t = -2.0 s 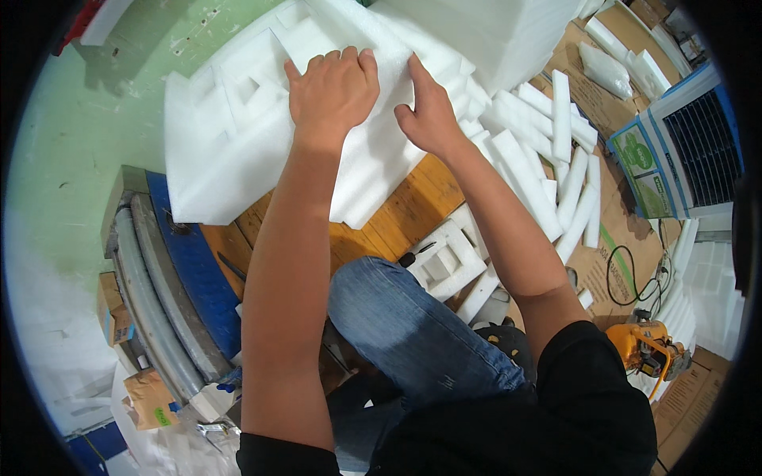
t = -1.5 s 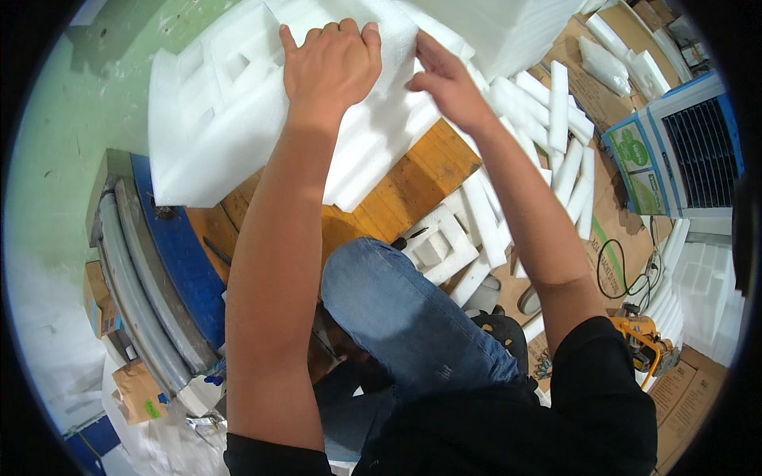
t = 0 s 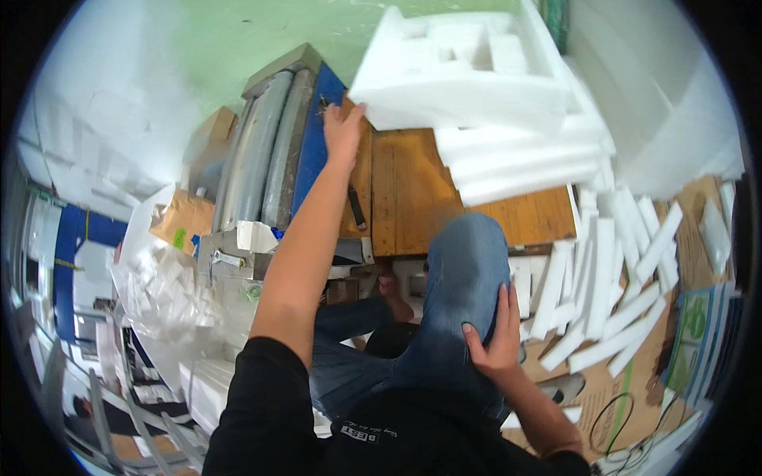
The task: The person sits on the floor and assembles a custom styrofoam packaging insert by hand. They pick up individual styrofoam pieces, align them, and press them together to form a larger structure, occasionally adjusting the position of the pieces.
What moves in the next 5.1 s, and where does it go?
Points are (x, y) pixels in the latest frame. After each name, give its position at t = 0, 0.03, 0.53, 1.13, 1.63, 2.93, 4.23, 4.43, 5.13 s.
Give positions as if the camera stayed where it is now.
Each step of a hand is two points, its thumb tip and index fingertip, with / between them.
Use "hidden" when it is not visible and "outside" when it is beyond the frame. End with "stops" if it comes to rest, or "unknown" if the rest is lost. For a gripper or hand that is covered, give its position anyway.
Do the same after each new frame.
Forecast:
white foam insert with cutouts and side walls: (462, 65) (449, 66) (452, 65) (445, 64) (446, 63) stops
left hand: (351, 111)/(324, 109) (350, 106)/(325, 105) (412, 76)/(379, 82) (412, 79)/(394, 91) (416, 78)/(392, 90) stops
right hand: (465, 330)/(500, 289) (467, 329)/(502, 288) (500, 316)/(536, 282) (529, 325)/(557, 294) (534, 316)/(558, 289) (527, 319)/(552, 290) stops

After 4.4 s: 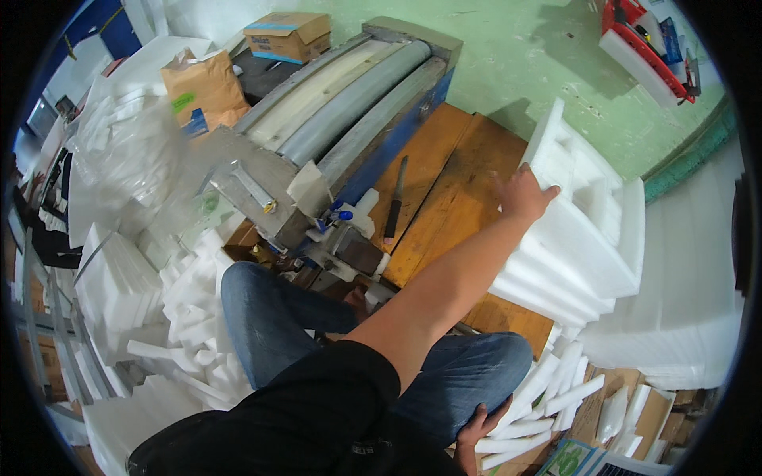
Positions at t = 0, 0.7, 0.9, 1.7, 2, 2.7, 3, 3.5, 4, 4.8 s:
white foam insert with cutouts and side walls: (583, 200) (586, 201) (587, 201) (589, 208) (586, 212) (597, 222) (597, 223) (593, 230) (593, 216) (566, 227)
left hand: (556, 190)/(526, 172) (557, 192)/(526, 173) (557, 191)/(529, 175) (548, 189)/(521, 169) (546, 187)/(521, 169) (600, 267)/(624, 233) (594, 285)/(616, 266) (593, 279)/(616, 271) (608, 288)/(629, 258) (546, 182)/(525, 170)
right hand: (483, 407)/(509, 395) (483, 406)/(509, 394) (482, 407)/(509, 394) (469, 405)/(502, 394) (466, 404)/(500, 395) (605, 301)/(630, 296) (599, 301)/(631, 291) (602, 302)/(627, 288) (613, 296)/(629, 284) (600, 239)/(606, 232)

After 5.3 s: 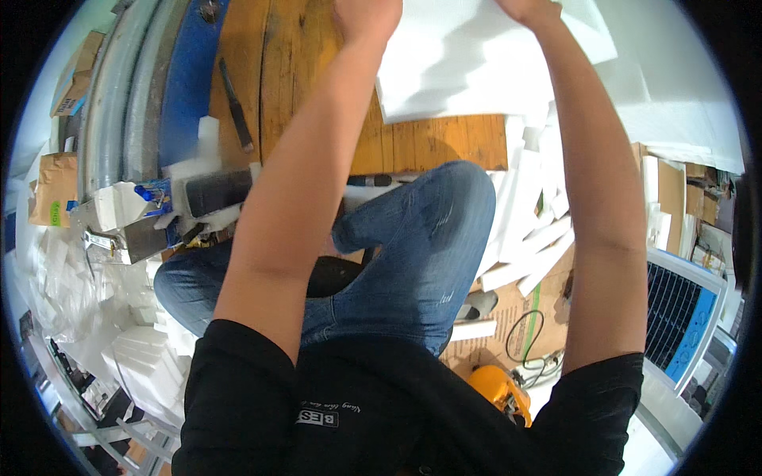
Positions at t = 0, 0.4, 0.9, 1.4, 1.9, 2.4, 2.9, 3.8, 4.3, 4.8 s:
white foam insert with cutouts and side walls: (446, 14) (445, 36) outside outside outside outside outside (438, 3) (335, 23) (342, 30)
stack of white foam frames: (458, 74) (458, 74) (458, 74) (458, 74) (458, 74) (458, 74) (458, 74) (438, 91) (363, 145) (360, 155)
left hand: outside outside outside outside outside (284, 161)/(304, 153) (286, 97)/(329, 77) (340, 71)/(345, 78) (265, 154)/(272, 146) (256, 167)/(246, 138)
right hand: outside outside outside outside outside outside outside (544, 79)/(534, 86) (490, 107)/(477, 102) (525, 104)/(508, 92)

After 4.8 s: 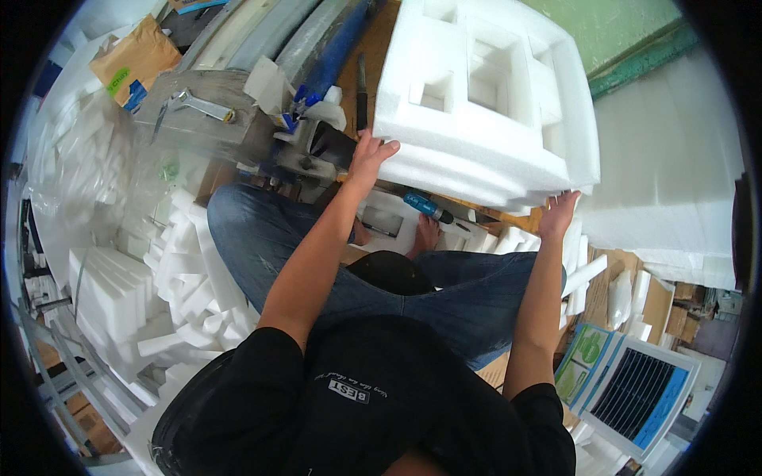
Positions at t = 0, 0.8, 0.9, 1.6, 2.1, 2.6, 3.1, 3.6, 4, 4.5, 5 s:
white foam insert with cutouts and side walls: (491, 89) (511, 75) stops
stack of white foam frames: (464, 181) (454, 171) (383, 87) stops
long white foam strip: hidden (193, 274) (193, 274) (222, 251) (82, 238) outside (329, 5) (256, 6) (221, 1) outside outside
left hand: (396, 144)/(387, 121) (404, 207)/(395, 163) (277, 260)/(333, 217) (240, 285)/(232, 289) (110, 243)/(106, 220) (401, 75)/(424, 55) (434, 144)/(418, 95) (438, 144)/(427, 95) (443, 143)/(431, 98) (448, 164)/(447, 107) (440, 169)/(442, 111)
right hand: (580, 191)/(566, 182) (592, 204)/(595, 194) (618, 216)/(610, 204) (612, 211)/(609, 209) (542, 180)/(540, 165) (406, 125)/(404, 27) (405, 22)/outside (301, 9)/outside (228, 1)/outside outside (340, 3)/outside

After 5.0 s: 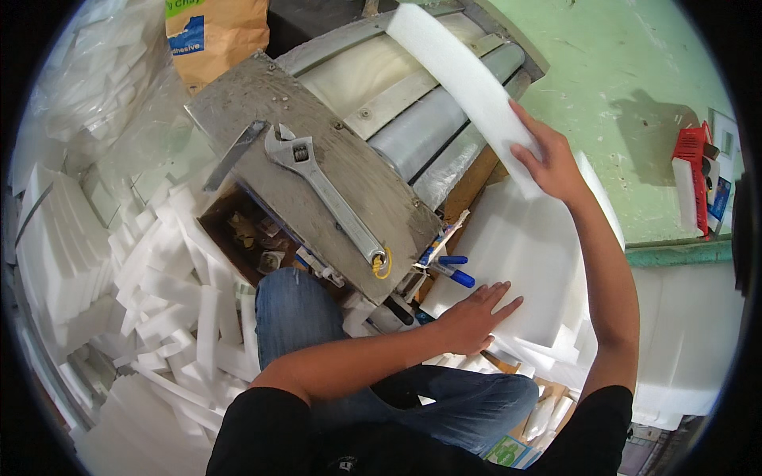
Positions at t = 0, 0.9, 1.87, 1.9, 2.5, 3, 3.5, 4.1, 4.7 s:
white foam insert with cutouts and side walls: (566, 262) (566, 262) (566, 262) (566, 262) (566, 262) (566, 262) (566, 262) (566, 262) (604, 329)
long white foam strip: (470, 86) (574, 51) (540, 50) (544, 56) (554, 287) (612, 265) (539, 33) (524, 32) (633, 345)
left hand: (490, 339)/(520, 297) (491, 341)/(522, 296) (490, 336)/(525, 297) (490, 335)/(525, 297) (522, 218)/(552, 226) (537, 254)/(546, 237) (517, 314)/(515, 270) (515, 361)/(542, 319) (517, 298)/(548, 270)
right hand: (515, 148)/(513, 101) (514, 86)/(524, 79) (504, 55)/(494, 55) (521, 59)/(502, 58) (560, 344)/(547, 348) (582, 270)/(587, 238) (490, 69)/(506, 63) (482, 38)/(483, 40) (626, 374)/(629, 357)

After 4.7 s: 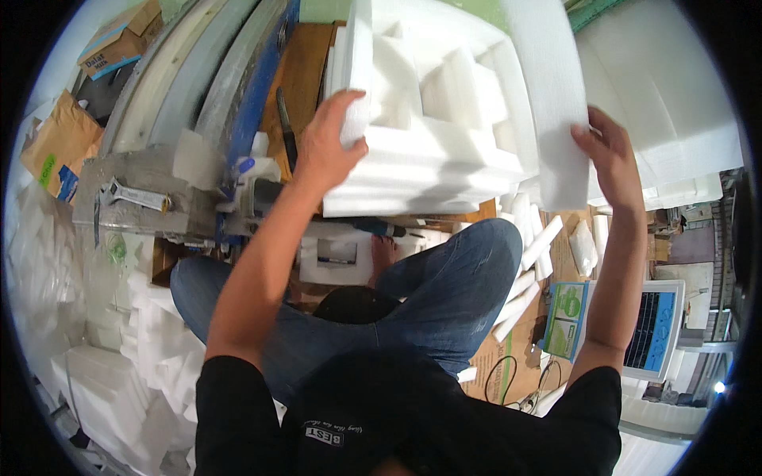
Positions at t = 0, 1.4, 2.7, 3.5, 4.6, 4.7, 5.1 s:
white foam insert with cutouts and side walls: (438, 83) (460, 107) (436, 146) (508, 105) (499, 95) (497, 89) (486, 81)
long white foam strip: (554, 89) (442, 138) (429, 159) (459, 138) (469, 160) stops
left hand: (362, 140)/(359, 92) (400, 100)/(359, 72) (384, 100)/(351, 67) (515, 169)/(544, 159) (488, 144)/(507, 144) (486, 143)/(506, 143) (480, 141)/(497, 136)
right hand: (573, 125)/(569, 109) (518, 162)/(497, 135) (500, 155)/(480, 130) (558, 176)/(550, 150) (524, 187)/(544, 152) stops

